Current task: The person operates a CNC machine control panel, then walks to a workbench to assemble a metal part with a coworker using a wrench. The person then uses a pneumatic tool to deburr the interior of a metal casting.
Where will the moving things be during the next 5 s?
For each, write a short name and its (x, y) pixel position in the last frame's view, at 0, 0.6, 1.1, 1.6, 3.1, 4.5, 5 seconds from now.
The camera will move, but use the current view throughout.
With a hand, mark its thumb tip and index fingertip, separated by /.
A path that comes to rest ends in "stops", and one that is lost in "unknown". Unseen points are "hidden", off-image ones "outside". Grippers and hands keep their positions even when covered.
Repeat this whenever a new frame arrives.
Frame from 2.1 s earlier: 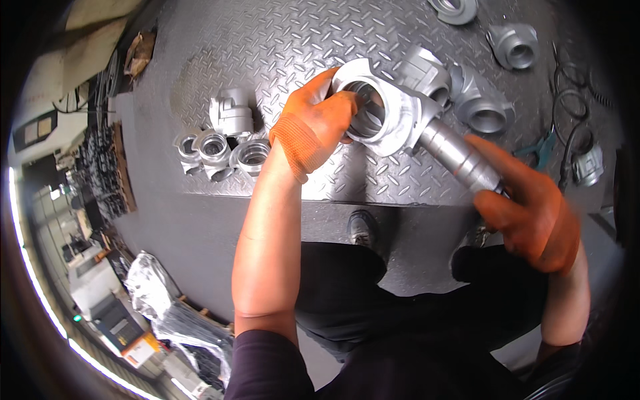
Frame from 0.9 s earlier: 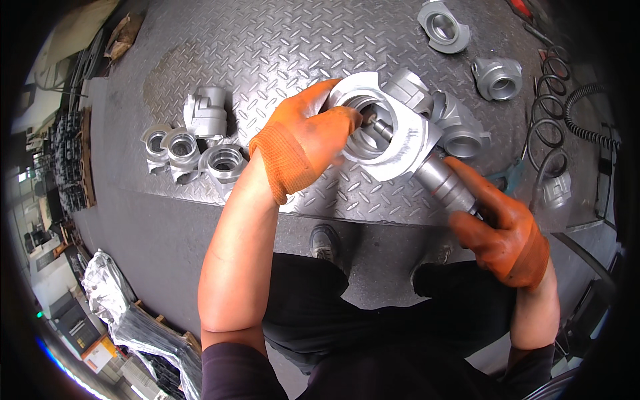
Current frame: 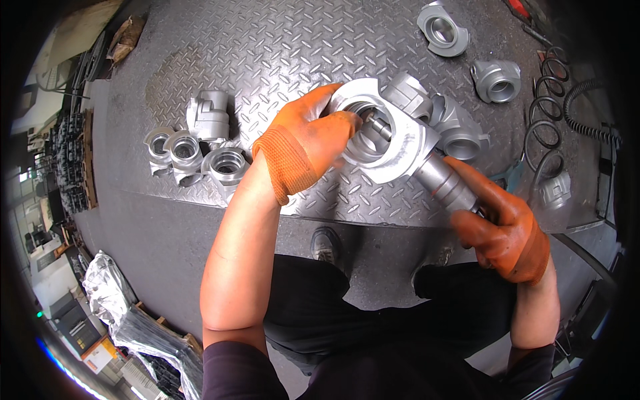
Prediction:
silver metal casting: (381, 131) (380, 130) (379, 129) (378, 128) (345, 120) (402, 123) (402, 105)
pneumatic die grinder: (440, 180) (440, 178) (437, 180) (438, 174) (557, 162) (548, 149) (549, 145)
left hand: (356, 119)/(355, 101) (359, 113)/(356, 107) (353, 113)/(355, 110) (354, 117)/(355, 95) (286, 68)/(341, 60) (335, 92)/(345, 57) (353, 92)/(342, 56)
right hand: (460, 225)/(451, 189) (460, 223)/(452, 194) (463, 232)/(454, 207) (461, 220)/(450, 190) (569, 217)/(559, 183) (566, 209)/(555, 169) (570, 203)/(551, 166)

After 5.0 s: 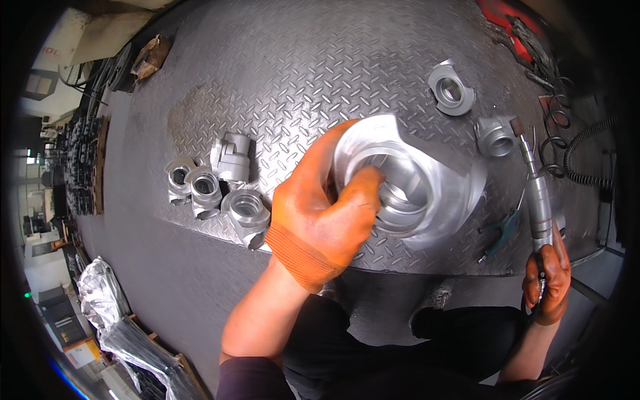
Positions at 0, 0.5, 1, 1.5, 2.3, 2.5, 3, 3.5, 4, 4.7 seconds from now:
silver metal casting: (408, 183) (404, 181) (403, 180) (448, 222) (487, 236) (479, 233) (337, 166) (339, 179) (367, 190) (369, 188)
pneumatic die grinder: (539, 198) (536, 197) (535, 197) (511, 181) (525, 167) (520, 172) (486, 273) (438, 285) (425, 276) (426, 267)
left hand: (370, 172)/(362, 135) (374, 172)/(371, 142) (369, 174)/(369, 143) (433, 204)/(426, 194) (447, 254)/(472, 207) (448, 252)/(459, 183) (290, 182)/(328, 138) (288, 200)/(330, 157) (318, 211)/(350, 166) (323, 204)/(358, 164)
right hand: (556, 249)/(541, 216) (554, 250)/(537, 219) (552, 251)/(536, 222) (500, 249)/(513, 193) (486, 249)/(526, 196) (479, 258)/(525, 190) (495, 323)/(499, 267) (454, 330)/(459, 279) (438, 317)/(438, 297) (433, 313)/(439, 291)

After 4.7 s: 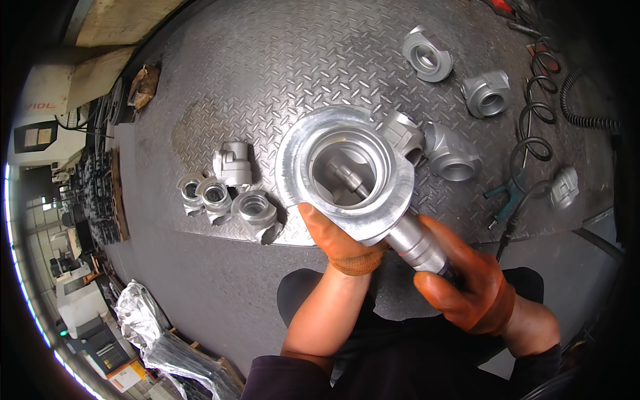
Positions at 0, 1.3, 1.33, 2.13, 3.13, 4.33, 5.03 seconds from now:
silver metal casting: (346, 172) (343, 173) (343, 173) (341, 172) (334, 173) (331, 172) (274, 153)
pneumatic die grinder: (412, 241) (412, 240) (412, 240) (411, 238) (405, 244) (412, 239) (444, 256)
left hand: (303, 194)/(334, 150) (295, 192)/(335, 150) (295, 191)/(335, 150) (310, 186)/(331, 152) (293, 191)/(332, 152) (296, 185)/(339, 143) (222, 172)/(265, 122)
right hand: (429, 287)/(425, 264) (426, 287)/(425, 272) (425, 287)/(424, 272) (424, 294)/(423, 269) (425, 289)/(418, 269) (432, 293)/(431, 266) (469, 298)/(466, 242)

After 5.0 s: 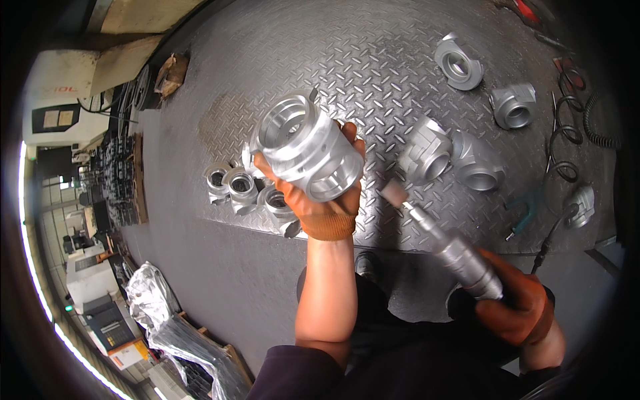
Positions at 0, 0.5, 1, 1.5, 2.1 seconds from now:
silver metal casting: (308, 148) (429, 176) (477, 219) (451, 239) (450, 244)
pneumatic die grinder: (463, 262) (510, 160) (540, 157) (570, 183) (538, 183)
left hand: (254, 163)/(300, 117) (378, 202)/(416, 145) (322, 211)/(441, 159) (385, 169)/(459, 168) (408, 184)/(470, 162)
right hand: (481, 305)/(485, 250) (502, 239)/(502, 181) (509, 223)/(548, 168) (555, 238)/(567, 174) (526, 274)/(539, 183)

